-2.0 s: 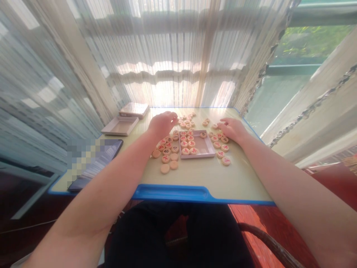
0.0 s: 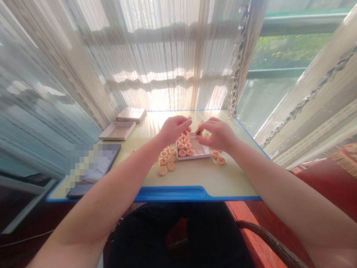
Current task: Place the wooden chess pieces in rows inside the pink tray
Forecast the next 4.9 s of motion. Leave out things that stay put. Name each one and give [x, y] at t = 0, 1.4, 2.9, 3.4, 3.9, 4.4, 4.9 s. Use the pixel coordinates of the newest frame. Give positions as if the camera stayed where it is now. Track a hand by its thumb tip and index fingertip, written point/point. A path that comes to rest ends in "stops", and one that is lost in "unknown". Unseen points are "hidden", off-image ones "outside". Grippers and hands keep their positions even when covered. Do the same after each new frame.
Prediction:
round wooden chess piece: [199, 133] [201, 141] stops
left hand: [192, 122]/[191, 126] [179, 126]/[176, 120] [175, 131]/[172, 130] stops
right hand: [199, 137]/[198, 135] [201, 142]/[196, 142] [210, 129]/[208, 127] [217, 128]/[212, 124] [217, 127]/[214, 125] [205, 130]/[201, 128] [208, 129]/[205, 130]

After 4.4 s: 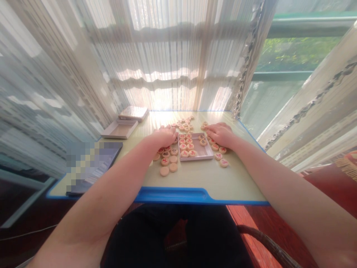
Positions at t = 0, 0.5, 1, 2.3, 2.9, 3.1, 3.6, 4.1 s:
round wooden chess piece: [204, 127] [209, 131] [210, 133] [207, 130] hidden hidden hidden hidden
right hand: [208, 131]/[204, 129] [211, 131]/[208, 131] [210, 132]/[210, 133] [207, 130]/[207, 129] [203, 136]/[203, 135] stops

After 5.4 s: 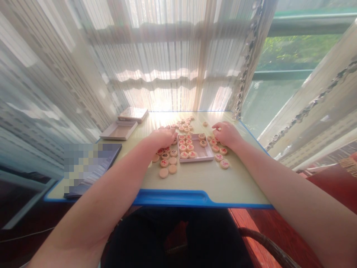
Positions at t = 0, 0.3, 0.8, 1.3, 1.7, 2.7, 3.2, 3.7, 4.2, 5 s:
left hand: [176, 135]/[175, 132] [177, 133]/[175, 130] [176, 131]/[174, 131] [169, 129]/[169, 132] [165, 132]/[169, 131] [165, 135]/[170, 132] [177, 130]/[174, 130] [180, 127]/[176, 132] [174, 131]/[178, 129] [172, 134]/[176, 131]
right hand: [216, 131]/[212, 129] [216, 130]/[213, 129] [214, 129]/[213, 131] [214, 129]/[213, 132] [214, 129]/[213, 131] [207, 129]/[205, 131] [205, 132]/[202, 134] unknown

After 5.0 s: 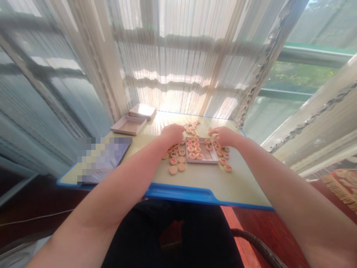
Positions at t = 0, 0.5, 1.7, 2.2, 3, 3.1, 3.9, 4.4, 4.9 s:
left hand: [179, 135]/[182, 133] [179, 133]/[182, 133] [182, 132]/[180, 136] [181, 133]/[180, 136] [183, 133]/[180, 136] [183, 133]/[180, 136] [181, 134]/[180, 135] [185, 142]/[184, 130] [181, 145]/[182, 129]
right hand: [216, 137]/[208, 135] [215, 140]/[213, 141] [218, 138]/[217, 137] [211, 143]/[208, 138] [210, 147]/[207, 147] [210, 147]/[207, 147] [209, 147]/[207, 148] [212, 144]/[207, 138] [211, 145]/[208, 142]

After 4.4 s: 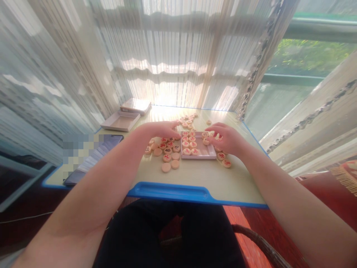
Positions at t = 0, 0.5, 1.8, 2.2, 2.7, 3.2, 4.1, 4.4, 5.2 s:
round wooden chess piece: [177, 140] [177, 142] [178, 132] [180, 121] [198, 130] [205, 133] [203, 134] [203, 149] [203, 150]
left hand: [180, 136]/[180, 124] [177, 141]/[179, 124] [170, 134]/[172, 128] [178, 126]/[179, 122] [198, 134]/[196, 127] [207, 134]/[202, 132] [203, 136]/[202, 132] [194, 126]/[193, 128] [191, 129]/[190, 133]
right hand: [209, 138]/[205, 132] [209, 139]/[205, 136] [209, 138]/[206, 135] [210, 137]/[207, 136] [207, 138]/[204, 134] [205, 139]/[204, 134] [204, 135]/[205, 135] [205, 149]/[205, 148] [204, 152]/[202, 153]

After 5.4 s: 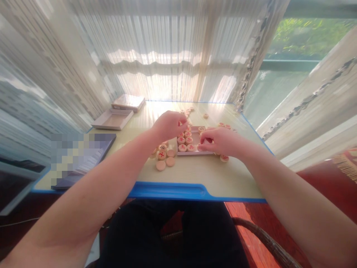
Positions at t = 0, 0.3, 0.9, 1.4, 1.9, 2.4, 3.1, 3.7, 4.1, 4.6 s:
left hand: [187, 123]/[185, 128] [187, 124]/[185, 128] [185, 124]/[182, 128] [186, 122]/[182, 126] [186, 123]/[182, 127] [186, 123]/[182, 127] [179, 117]/[176, 121] [174, 120]/[173, 118] [175, 122]/[175, 121] [176, 122]/[175, 122]
right hand: [201, 147]/[202, 145] [203, 146]/[199, 147] [203, 145]/[201, 145] [205, 144]/[200, 145] [206, 144]/[203, 146] [206, 144]/[206, 147] [209, 133]/[207, 135] [220, 124]/[224, 128] [219, 125]/[222, 128] [226, 123]/[222, 124]

